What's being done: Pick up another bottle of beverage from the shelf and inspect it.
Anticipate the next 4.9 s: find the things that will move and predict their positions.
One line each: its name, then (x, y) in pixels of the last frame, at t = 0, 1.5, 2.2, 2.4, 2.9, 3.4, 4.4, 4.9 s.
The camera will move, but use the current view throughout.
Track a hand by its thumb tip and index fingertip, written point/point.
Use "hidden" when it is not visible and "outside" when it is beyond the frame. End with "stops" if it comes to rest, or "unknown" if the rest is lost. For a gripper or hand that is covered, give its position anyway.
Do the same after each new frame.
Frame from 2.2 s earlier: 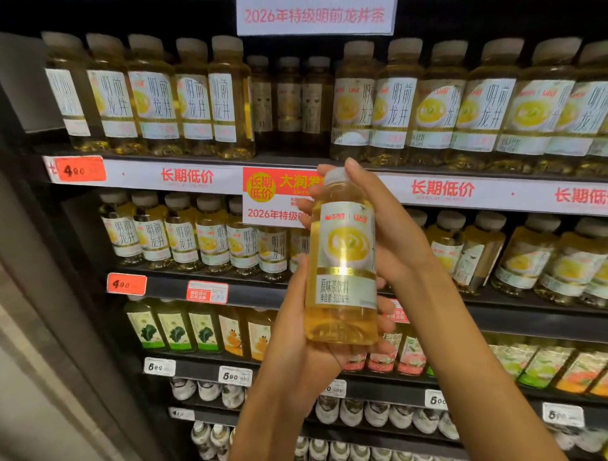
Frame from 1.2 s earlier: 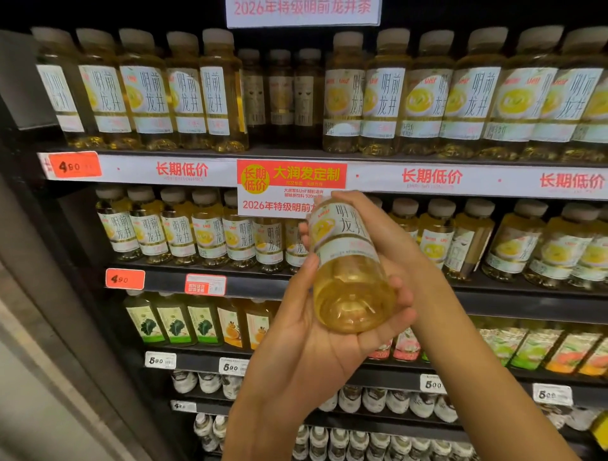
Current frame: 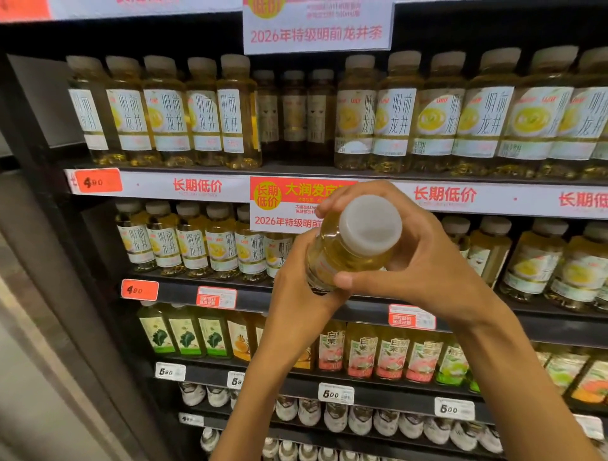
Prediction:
green tea bottle with white cap: (350, 245) (361, 192) (327, 126) (324, 119) (312, 116) (308, 116) (313, 114) (313, 114)
green tea bottle with white cap: (355, 114) (355, 114) (355, 114) (355, 114) (355, 114) (359, 110) (367, 102) (407, 106)
left hand: (363, 279)/(342, 223) (327, 189)/(367, 198) (321, 130)/(333, 138) (312, 124)/(311, 114) (321, 140)/(313, 130) (316, 148)/(293, 128) (356, 148)/(328, 110) (393, 168)/(367, 114)
right hand: (332, 274)/(328, 206) (361, 112)/(332, 113) (342, 80)/(332, 70) (327, 67)/(336, 47) (316, 84)/(318, 65) (312, 104)/(323, 81) (356, 90)/(386, 58) (392, 83)/(432, 40)

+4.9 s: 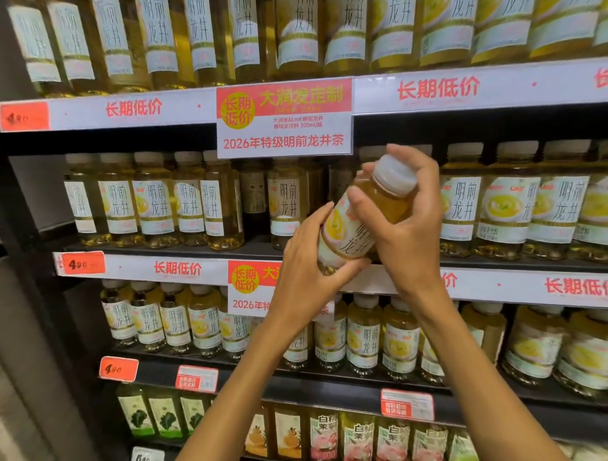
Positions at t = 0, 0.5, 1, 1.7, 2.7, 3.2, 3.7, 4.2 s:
green tea bottle with white cap: (364, 216) (381, 302) (370, 337) (385, 356) (374, 340) (395, 346) (392, 340) (382, 316)
left hand: (365, 259)/(337, 205) (400, 321)/(401, 298) (334, 311)/(393, 325) (340, 319)/(396, 330) (335, 314)/(397, 327) (382, 334)/(422, 333) (406, 379)/(418, 346) (399, 370)/(383, 318)
right hand: (351, 191)/(387, 151) (388, 193)/(359, 197) (370, 225)/(340, 227) (371, 232)/(361, 234) (376, 239)/(345, 226) (372, 252)/(343, 281) (374, 238)/(349, 247) (361, 267)/(367, 215)

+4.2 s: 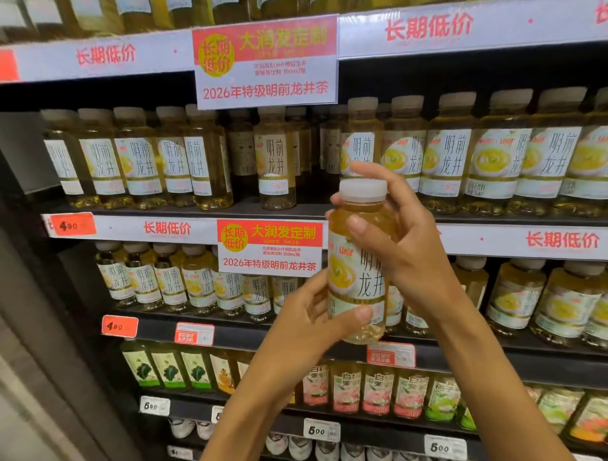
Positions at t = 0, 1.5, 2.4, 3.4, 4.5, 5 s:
green tea bottle with white cap: (359, 261) (315, 162) stops
green tea bottle with white cap: (361, 144) (361, 144) (371, 153) (383, 258) (378, 285) (380, 294)
left hand: (376, 313)/(364, 269) (322, 187)/(295, 168) (360, 200)/(341, 159) (389, 281)/(406, 268) (348, 271)/(394, 276) (360, 284)/(398, 282)
right hand: (341, 217)/(349, 165) (310, 162)/(335, 120) (355, 142)/(389, 93) (396, 170)/(359, 179) (368, 189)/(356, 188) (371, 197)/(357, 200)

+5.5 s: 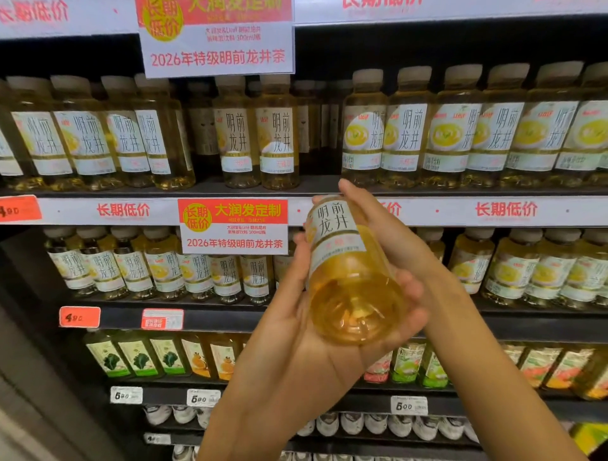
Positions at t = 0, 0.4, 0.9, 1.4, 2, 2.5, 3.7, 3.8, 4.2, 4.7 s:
green tea bottle with white cap: (349, 268) (342, 249) (332, 220) (351, 200) (344, 153) (328, 135) (317, 127) stops
green tea bottle with white cap: (363, 128) (363, 128) (363, 128) (363, 128) (363, 128) (363, 128) (363, 128) (363, 128) (362, 130) (381, 156)

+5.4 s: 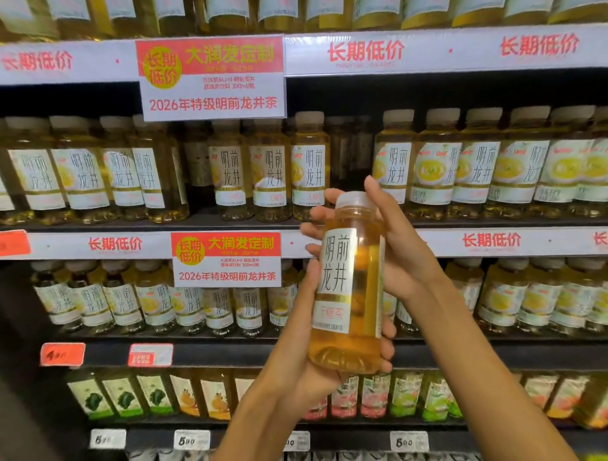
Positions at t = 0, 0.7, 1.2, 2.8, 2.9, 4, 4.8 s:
green tea bottle with white cap: (349, 283) (360, 290) (356, 291) (370, 290) (367, 281) (361, 218) (356, 170)
left hand: (326, 259)/(394, 282) (326, 277)/(387, 302) (328, 273)/(401, 311) (397, 307)/(395, 312) (389, 305)/(420, 292) (372, 274)/(339, 223) (369, 200)/(337, 174)
right hand: (358, 182)/(319, 195) (357, 180)/(337, 195) (352, 178)/(331, 189) (344, 204)/(324, 228) (350, 189)/(331, 206) (366, 214)/(374, 135) (352, 149)/(381, 119)

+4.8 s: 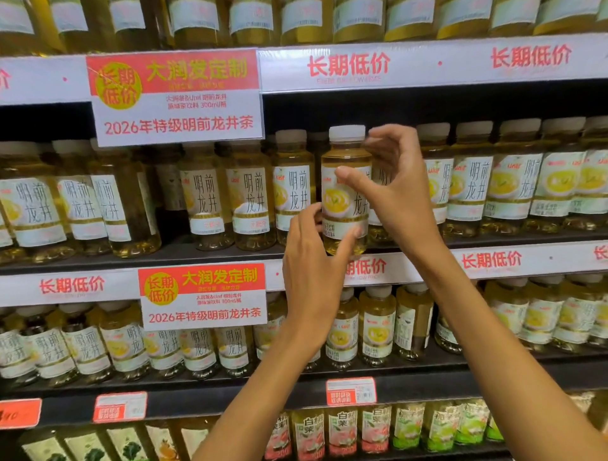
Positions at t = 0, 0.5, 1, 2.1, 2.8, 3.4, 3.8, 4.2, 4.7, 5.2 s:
green tea bottle with white cap: (384, 190) (384, 190) (384, 190) (394, 279) (453, 273) (472, 287) (483, 292) (479, 285) (474, 276) (455, 237)
left hand: (361, 225)/(323, 196) (344, 222)/(318, 193) (346, 227)/(337, 201) (427, 344)/(414, 294) (412, 282)/(457, 283) (447, 287)/(497, 301) (455, 287)/(530, 306) unknown
right hand: (339, 170)/(368, 137) (344, 175)/(353, 146) (377, 149)/(401, 137) (414, 197)/(373, 199) (463, 187)/(435, 179) (494, 206)/(457, 201) (485, 206)/(449, 195) unknown

